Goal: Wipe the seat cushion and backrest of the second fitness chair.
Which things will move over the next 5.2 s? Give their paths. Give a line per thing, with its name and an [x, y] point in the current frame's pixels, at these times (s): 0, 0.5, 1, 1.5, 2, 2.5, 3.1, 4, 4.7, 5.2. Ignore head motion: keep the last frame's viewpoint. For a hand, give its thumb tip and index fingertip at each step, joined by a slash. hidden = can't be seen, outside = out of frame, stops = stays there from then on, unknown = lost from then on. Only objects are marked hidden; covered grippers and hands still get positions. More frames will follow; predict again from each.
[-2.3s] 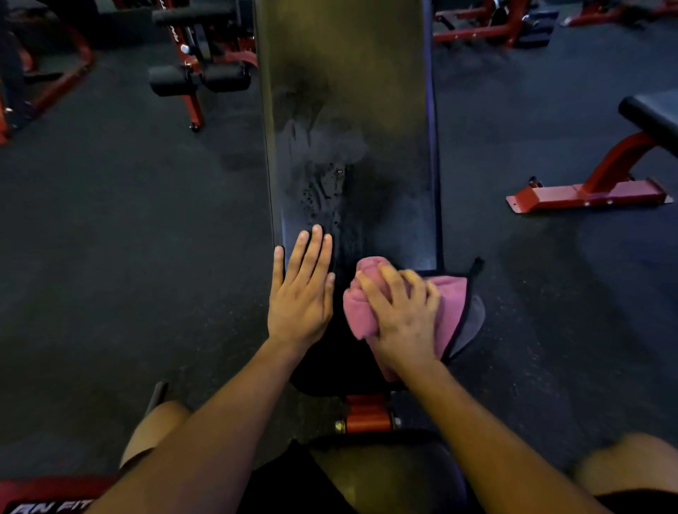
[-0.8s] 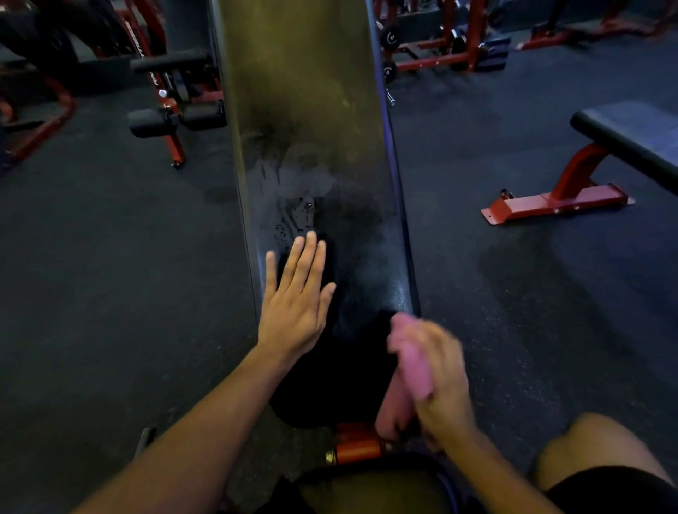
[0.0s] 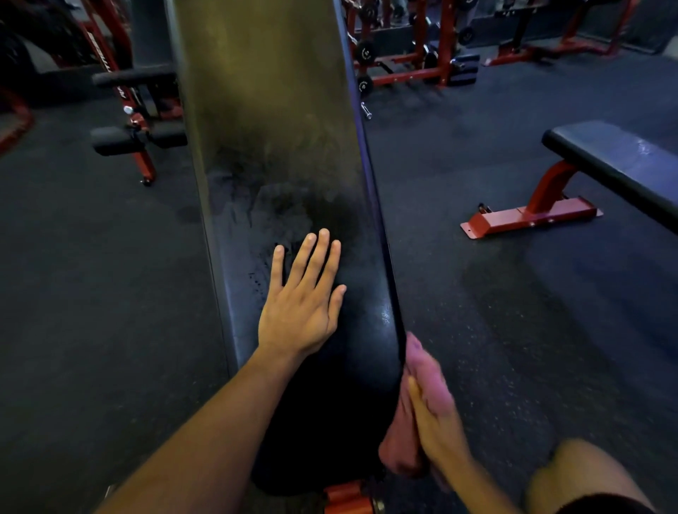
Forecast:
pink and gray cleaning cloth: [414, 403] [402, 362] [421, 396] [413, 395] [419, 455] [331, 181] [246, 159] [300, 210] [201, 224] [197, 205]
left hand: [336, 283]/[328, 241] [337, 284]/[328, 240] [327, 365]/[310, 321] [324, 379]/[307, 335] [326, 381]/[309, 336] [311, 344]/[307, 296] [307, 345]/[304, 298] [308, 346]/[306, 299] [305, 344]/[304, 299] [304, 342]/[303, 298]
right hand: [404, 371]/[402, 338] [404, 329]/[392, 315] [414, 366]/[412, 343] [421, 353]/[414, 342] [423, 395]/[422, 390] [306, 175]/[314, 109] [241, 185]/[202, 166] [274, 222]/[242, 203] [194, 290]/[207, 264] [190, 277]/[201, 254]

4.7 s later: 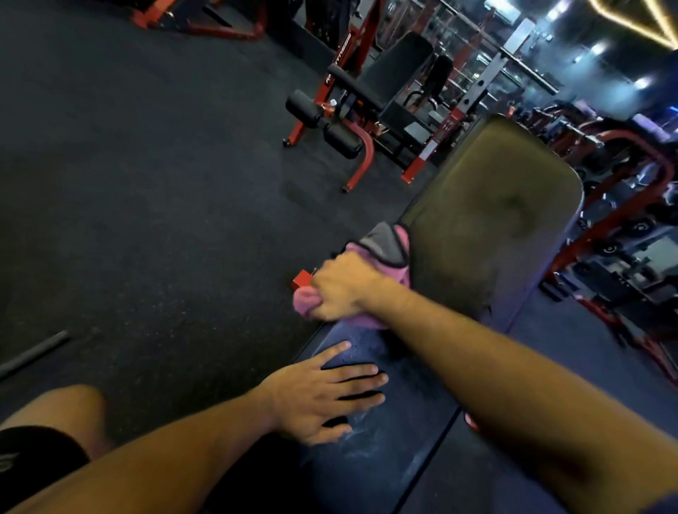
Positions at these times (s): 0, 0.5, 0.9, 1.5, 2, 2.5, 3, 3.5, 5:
pink and gray cleaning cloth: [366, 267] [379, 256] [383, 257] [345, 302] [353, 300] [357, 305] [389, 408] [305, 463] [282, 509]
left hand: [349, 419]/[379, 386] [348, 415]/[379, 384] [346, 410]/[380, 385] [300, 503]/[324, 456] [298, 504]/[322, 455] [299, 504]/[323, 454] [339, 319]/[373, 304] [387, 332]/[413, 309] outside
right hand: [317, 301]/[340, 292] [326, 293]/[344, 282] [331, 283]/[348, 276] [279, 342]/[304, 333] [305, 329]/[318, 315] [308, 340]/[310, 323] [374, 401]/[381, 366] [267, 486]/[251, 442] outside

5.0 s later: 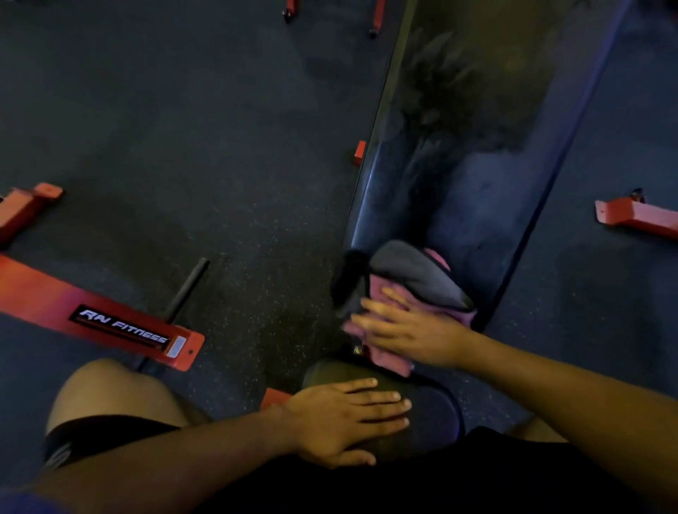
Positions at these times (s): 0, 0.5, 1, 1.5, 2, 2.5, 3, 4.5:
pink and gray cleaning cloth: [403, 302] [397, 298] [362, 171] [357, 188] [346, 238] [399, 68] [379, 97] [360, 325]
left hand: [374, 450]/[403, 411] [373, 433]/[405, 403] [379, 420]/[406, 390] [379, 419]/[408, 386] [378, 409]/[406, 387] [424, 254]/[443, 212] [421, 253]/[441, 206] [422, 266]/[456, 251]
right hand: [394, 335]/[359, 326] [385, 325]/[351, 316] [338, 217]/[345, 212] [334, 221]/[340, 215] [337, 286]/[331, 282] [358, 131]/[361, 121] [346, 142]/[359, 133] [392, 323]/[378, 320]

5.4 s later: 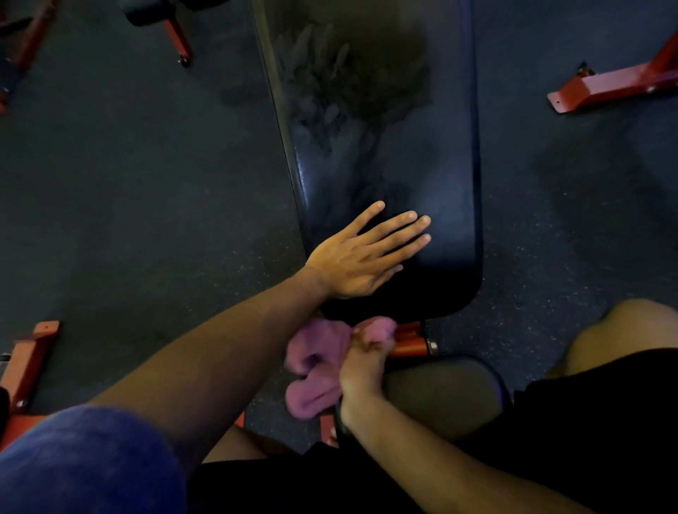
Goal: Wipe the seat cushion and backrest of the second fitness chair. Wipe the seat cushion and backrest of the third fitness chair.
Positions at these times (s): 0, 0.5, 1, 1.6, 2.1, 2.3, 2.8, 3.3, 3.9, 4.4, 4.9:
pink and gray cleaning cloth: [328, 360] [445, 328] [386, 351] [469, 303] outside outside hidden hidden outside outside outside
left hand: [397, 257]/[419, 227] [398, 257]/[420, 225] [396, 261]/[420, 228] [408, 260]/[429, 220] outside outside unknown
right hand: [356, 335]/[369, 332] [467, 321]/[469, 308] [413, 329]/[411, 321] [496, 266]/[501, 233] outside unknown

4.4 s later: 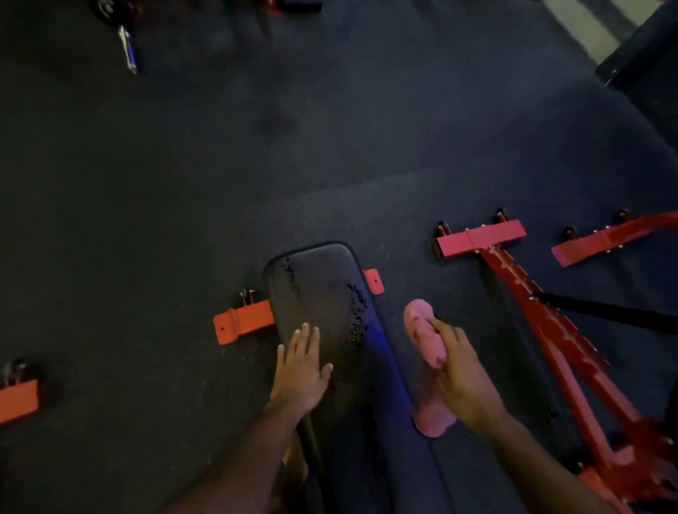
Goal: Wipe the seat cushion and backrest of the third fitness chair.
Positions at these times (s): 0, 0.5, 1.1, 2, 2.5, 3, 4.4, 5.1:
pink and gray cleaning cloth: [428, 364] [373, 303] [356, 279] [360, 287] [376, 325] [371, 295] [367, 282] [307, 248]
left hand: [330, 359]/[314, 322] [324, 304]/[314, 281] [319, 305]/[311, 282] [319, 305]/[311, 282] [320, 306]/[311, 282] [320, 305]/[310, 282] [320, 311]/[313, 285] [321, 309]/[315, 286]
right hand: [428, 359]/[422, 323] [374, 314]/[370, 287] [341, 276]/[334, 251] [355, 293]/[344, 268] [366, 328]/[361, 304] [363, 270]/[360, 273] [359, 266]/[356, 263] [274, 255]/[275, 253]

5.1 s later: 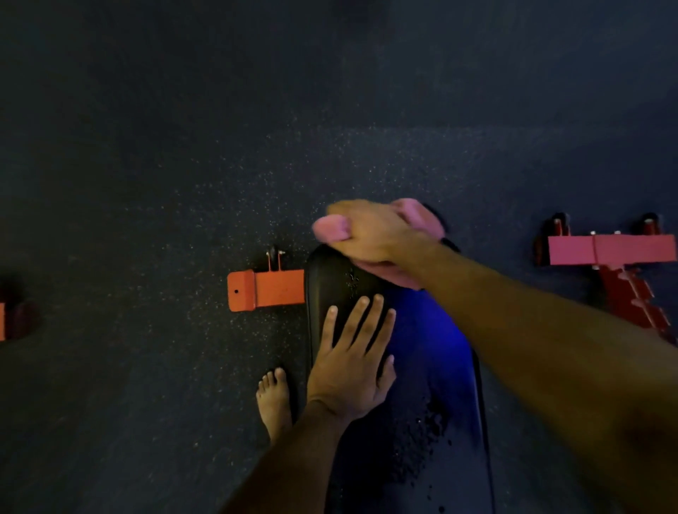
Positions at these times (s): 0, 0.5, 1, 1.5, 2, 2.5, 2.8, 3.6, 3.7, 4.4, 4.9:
pink and gray cleaning cloth: [388, 242] [459, 248] [418, 244] [462, 378] [418, 302] [404, 291] [436, 429] outside outside hidden hidden
left hand: [387, 355]/[385, 310] [387, 351]/[385, 307] [386, 351]/[384, 308] [379, 346]/[375, 306] [365, 423]/[352, 377] [360, 422]/[346, 378] [362, 425]/[347, 378] [320, 424]/[329, 366] [296, 421]/[313, 357] outside outside/[2, 396]
right hand: [328, 240]/[330, 236] [406, 229]/[410, 235] [377, 237]/[373, 229] [420, 392]/[424, 333] [376, 317]/[379, 264] [363, 282]/[367, 232] [390, 421]/[378, 370] outside outside unknown

